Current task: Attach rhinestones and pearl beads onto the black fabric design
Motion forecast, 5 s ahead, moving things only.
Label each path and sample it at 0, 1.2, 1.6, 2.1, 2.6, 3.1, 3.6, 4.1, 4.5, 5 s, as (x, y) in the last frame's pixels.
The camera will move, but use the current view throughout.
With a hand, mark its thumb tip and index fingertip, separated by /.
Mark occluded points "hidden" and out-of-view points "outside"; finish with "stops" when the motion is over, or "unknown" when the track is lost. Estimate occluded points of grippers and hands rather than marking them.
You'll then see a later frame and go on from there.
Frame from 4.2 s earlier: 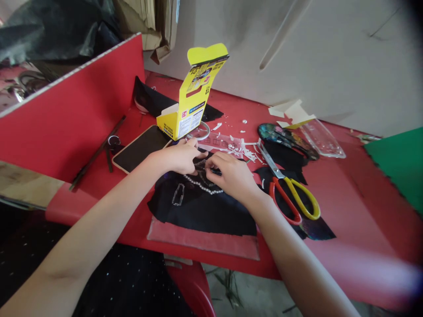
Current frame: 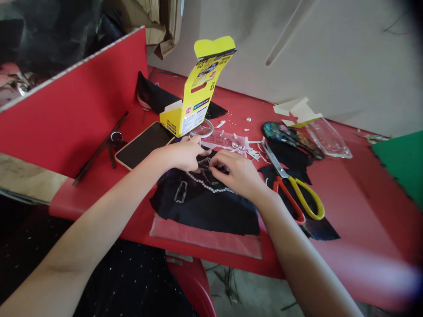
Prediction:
small rhinestone bead: hidden hidden (220, 156) (232, 148) (228, 150) (221, 148) (220, 155) hidden hidden hidden
left hand: (201, 173)/(209, 154) (200, 172)/(210, 154) (199, 172)/(210, 150) (203, 152)/(211, 148) (227, 152)/(225, 159) (217, 152)/(224, 159) (208, 156)/(220, 160) (198, 153)/(212, 147) (196, 170)/(210, 155) (198, 172)/(211, 155)
right hand: (213, 167)/(211, 169) (214, 167)/(212, 169) (221, 157)/(222, 160) (230, 147)/(232, 152) (230, 152)/(231, 153) (228, 153)/(221, 153) (223, 157)/(221, 160) (213, 165)/(211, 169) stops

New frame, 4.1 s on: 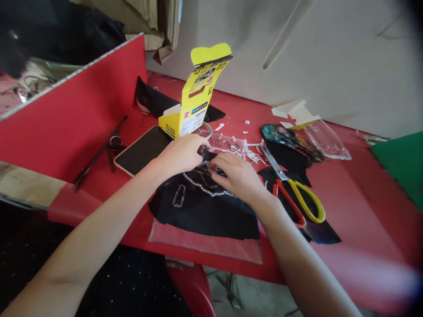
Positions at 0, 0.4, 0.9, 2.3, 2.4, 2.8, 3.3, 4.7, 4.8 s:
small rhinestone bead: hidden hidden hidden (214, 162) (217, 160) (222, 153) (222, 153) hidden hidden
left hand: (197, 157)/(211, 150) (195, 174)/(209, 159) (197, 175)/(210, 158) (194, 173)/(205, 160) (197, 176)/(209, 155) (223, 151)/(222, 155) (222, 153)/(220, 160) (192, 170)/(211, 158) (191, 170)/(211, 158)
right hand: (212, 169)/(210, 173) (211, 170)/(209, 173) (212, 171)/(208, 173) (217, 164)/(215, 167) (220, 163)/(218, 165) (226, 156)/(225, 156) (226, 155)/(227, 149) (213, 170)/(209, 170) (213, 171)/(208, 169)

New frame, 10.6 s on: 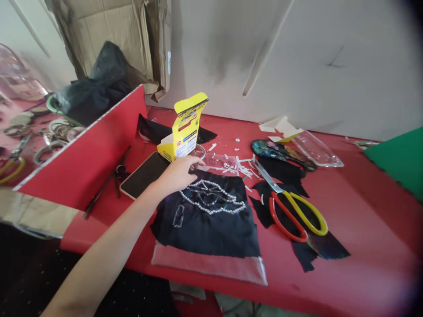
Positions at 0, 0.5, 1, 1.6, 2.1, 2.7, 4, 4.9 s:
left hand: (195, 177)/(205, 167) (195, 195)/(212, 175) (193, 197)/(212, 172) (194, 197)/(211, 170) (194, 198)/(210, 171) (193, 198)/(210, 171) (193, 197)/(204, 168) (193, 197)/(204, 168)

